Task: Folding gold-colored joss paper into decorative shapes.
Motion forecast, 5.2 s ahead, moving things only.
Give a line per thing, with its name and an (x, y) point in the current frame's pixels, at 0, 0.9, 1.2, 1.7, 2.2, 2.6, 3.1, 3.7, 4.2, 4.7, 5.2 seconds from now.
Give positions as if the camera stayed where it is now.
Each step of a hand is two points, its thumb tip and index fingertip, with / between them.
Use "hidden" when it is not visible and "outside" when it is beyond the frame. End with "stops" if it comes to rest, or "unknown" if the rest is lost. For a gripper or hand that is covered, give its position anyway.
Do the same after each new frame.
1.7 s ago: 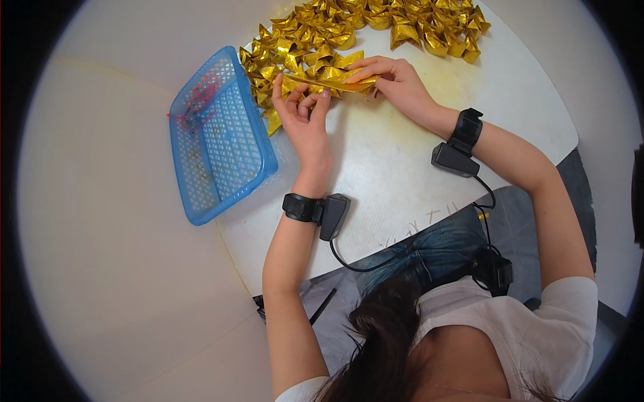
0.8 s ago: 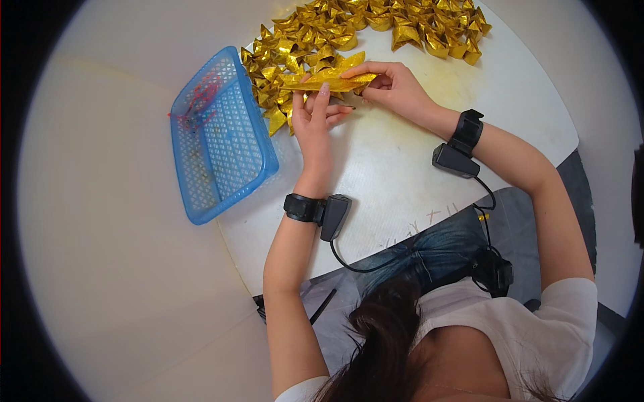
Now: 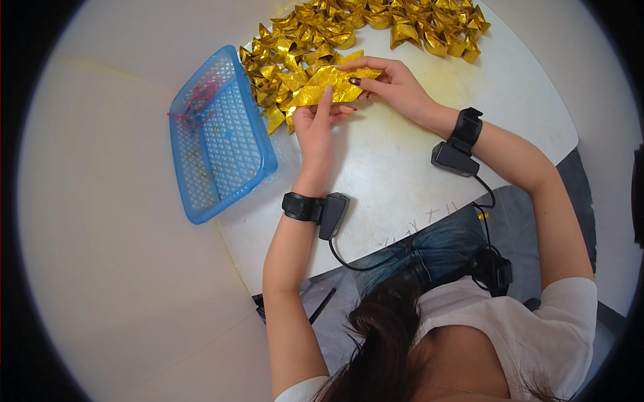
left hand: (328, 88)/(337, 87) (300, 88)/(334, 93) (288, 93)/(327, 90) (333, 89)/(331, 86) (283, 95)/(319, 85) (319, 86)/(331, 86) (287, 93)/(324, 86) (316, 86)/(329, 87) (308, 87)/(326, 87) (307, 90)/(328, 90) (306, 87)/(332, 89)
right hand: (361, 85)/(343, 69) (360, 84)/(354, 51) (359, 86)/(353, 74) (357, 92)/(351, 83) (354, 93)/(350, 81) (355, 93)/(351, 82) (356, 94)/(350, 81) (356, 93)/(351, 81) (357, 91)/(352, 81) (357, 98)/(353, 88) (357, 95)/(353, 87)

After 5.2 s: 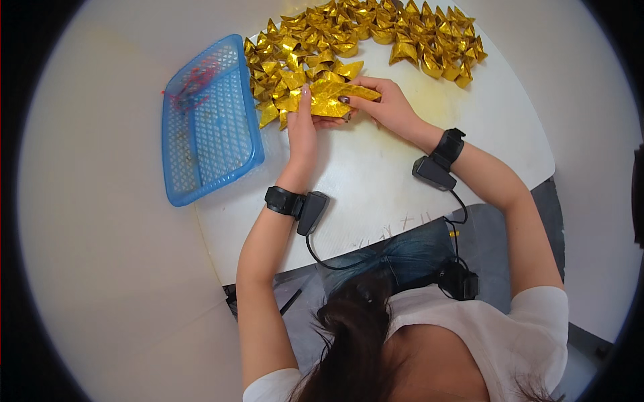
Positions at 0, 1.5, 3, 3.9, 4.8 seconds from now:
left hand: (304, 86)/(328, 92) (312, 86)/(331, 91) (321, 88)/(331, 88) (321, 90)/(332, 90) (319, 98)/(330, 87)

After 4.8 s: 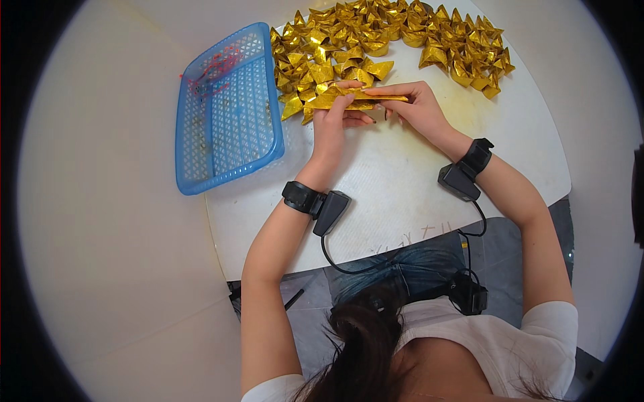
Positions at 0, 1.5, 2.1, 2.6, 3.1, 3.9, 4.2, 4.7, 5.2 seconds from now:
partly folded gold joss paper: (356, 97) (354, 95) (356, 84) (366, 90) (364, 93) stops
left hand: (348, 95)/(359, 85) (341, 84)/(356, 82) (354, 92)/(353, 75) (364, 100)/(370, 88) (355, 89)/(366, 88) (369, 101)/(369, 89) (372, 101)/(372, 92) (369, 100)/(367, 90) (367, 99)/(367, 91)
right hand: (383, 104)/(369, 93) (387, 100)/(368, 88) (403, 82)/(382, 67) (385, 87)/(380, 77) (383, 92)/(380, 87) (384, 89)/(381, 91) (383, 91)/(381, 94) (389, 80)/(383, 90) (399, 75)/(385, 84)

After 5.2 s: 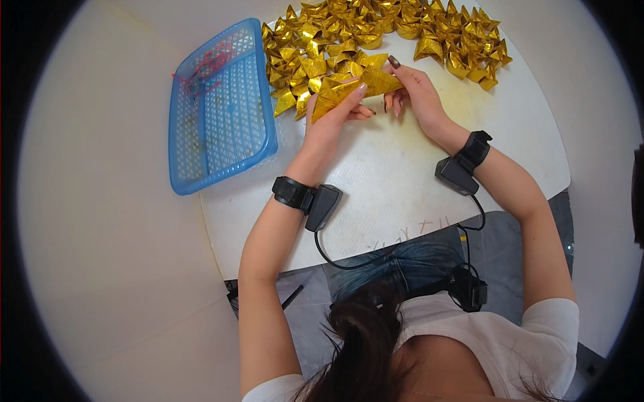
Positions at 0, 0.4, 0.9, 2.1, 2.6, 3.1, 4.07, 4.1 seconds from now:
left hand: (360, 92)/(360, 85) (360, 92)/(361, 85) (352, 87)/(359, 82) (355, 88)/(363, 86) (311, 73)/(361, 76) (360, 90)/(363, 83) (324, 74)/(363, 80) (322, 74)/(362, 80)
right hand: (393, 68)/(378, 77) (379, 78)/(375, 82) (377, 82)/(373, 87) stops

